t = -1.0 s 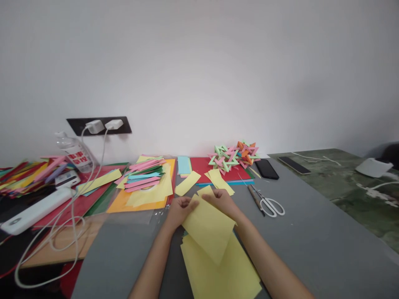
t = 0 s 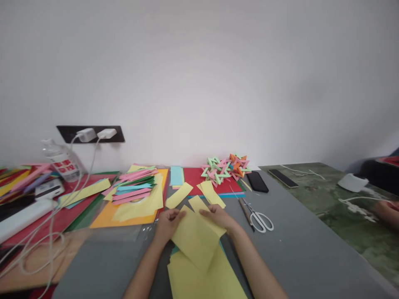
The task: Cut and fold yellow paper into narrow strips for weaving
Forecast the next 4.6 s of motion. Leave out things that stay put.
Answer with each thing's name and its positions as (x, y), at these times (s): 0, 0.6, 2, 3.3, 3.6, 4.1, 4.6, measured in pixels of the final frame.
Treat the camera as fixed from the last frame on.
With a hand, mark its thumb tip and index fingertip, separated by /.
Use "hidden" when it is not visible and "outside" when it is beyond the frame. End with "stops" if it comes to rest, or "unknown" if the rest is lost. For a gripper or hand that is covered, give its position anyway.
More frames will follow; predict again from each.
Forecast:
creased yellow paper piece: (197, 236) (196, 221) (184, 213) hidden (194, 247) (193, 260) (193, 258)
left hand: (186, 212)/(186, 216) (180, 213)/(181, 212) (176, 208)/(177, 206) unknown
right hand: (202, 211)/(202, 219) (204, 206)/(206, 214) (203, 211)/(200, 213) (215, 203)/(211, 205) (199, 214)/(199, 220) (195, 223)/(194, 227) (195, 221)/(193, 224)

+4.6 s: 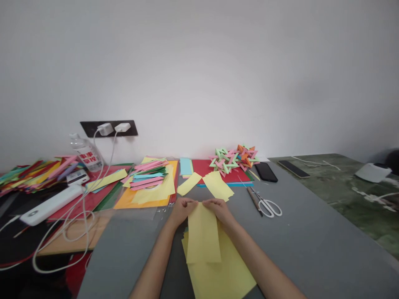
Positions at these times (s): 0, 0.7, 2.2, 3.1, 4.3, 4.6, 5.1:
creased yellow paper piece: (204, 233) (208, 237) (207, 231) (205, 226) (202, 203) (202, 204) (197, 196)
left hand: (199, 203)/(200, 210) (200, 205)/(200, 212) (200, 205)/(200, 210) (198, 201)/(199, 206) (198, 200)/(195, 210) (196, 198)/(194, 209) (191, 194)/(190, 206)
right hand: (205, 202)/(203, 206) (202, 203)/(201, 207) (205, 200)/(212, 210) (205, 199)/(205, 206) (209, 196)/(214, 207) (210, 196)/(208, 204) (208, 197)/(210, 205)

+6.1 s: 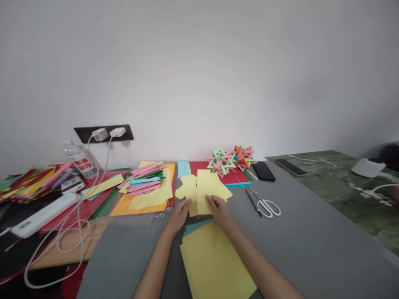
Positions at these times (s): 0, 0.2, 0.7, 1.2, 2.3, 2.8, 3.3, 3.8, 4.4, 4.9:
creased yellow paper piece: (201, 194) (199, 199) (217, 193) hidden hidden hidden hidden hidden hidden hidden
stack of yellow paper strips: (219, 187) (219, 187) (219, 187) (204, 190) (210, 188) (203, 197) (203, 194) (204, 195) (194, 181) (191, 188)
left hand: (192, 199)/(196, 209) (195, 202)/(198, 213) (195, 200)/(202, 211) (196, 201)/(202, 203) unknown
right hand: (208, 197)/(214, 207) (201, 203)/(203, 208) (222, 190)/(227, 186) (207, 199)/(215, 189) (207, 191)/(205, 194) (205, 196)/(207, 201) (201, 197)/(198, 198) (204, 199)/(205, 200) (204, 200)/(198, 190) (202, 201)/(203, 188)

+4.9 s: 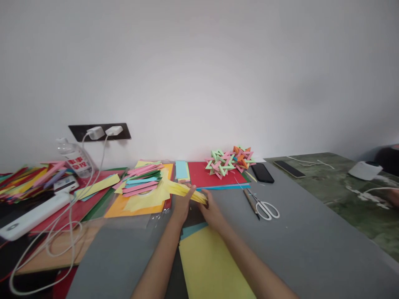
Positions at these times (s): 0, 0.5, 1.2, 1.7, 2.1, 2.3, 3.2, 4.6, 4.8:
stack of yellow paper strips: (187, 192) (196, 190) (209, 187) (211, 189) (211, 189) (209, 192) (210, 196) stops
right hand: (200, 203)/(201, 190) (197, 209)/(198, 189) (217, 187)/(219, 185) (217, 188)/(218, 186) (223, 193)/(228, 186) (221, 195)/(224, 188) (231, 184)/(225, 188) (240, 187)/(224, 191) (235, 188)/(223, 188)

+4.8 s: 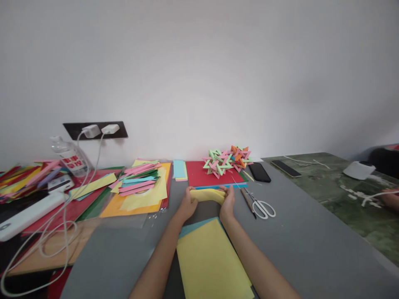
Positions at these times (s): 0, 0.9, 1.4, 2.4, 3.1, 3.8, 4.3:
stack of yellow paper strips: (208, 195) (202, 190) (203, 189) (188, 187) stops
left hand: (195, 200)/(196, 191) (189, 193)/(191, 188) (188, 188)/(189, 189) (192, 192)/(195, 193) stops
right hand: (232, 188)/(221, 188) (214, 191)/(215, 191) (217, 189)/(215, 190) (207, 214)/(215, 217) (214, 247)/(207, 218) (213, 244)/(212, 223) (212, 243)/(210, 229)

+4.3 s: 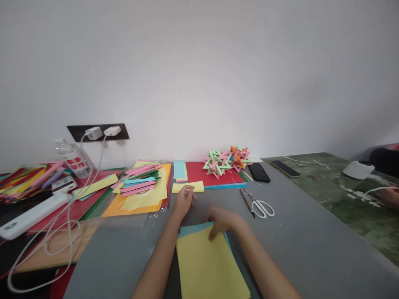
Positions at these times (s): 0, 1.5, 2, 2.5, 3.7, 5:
large yellow paper sheet: (209, 265) (205, 227) (204, 225) (204, 225) (200, 213) (200, 211)
left hand: (193, 189)/(195, 189) (193, 213)/(187, 207) (192, 213)/(188, 208) (190, 211)/(189, 204) (187, 198)/(189, 202) (187, 199)/(187, 202)

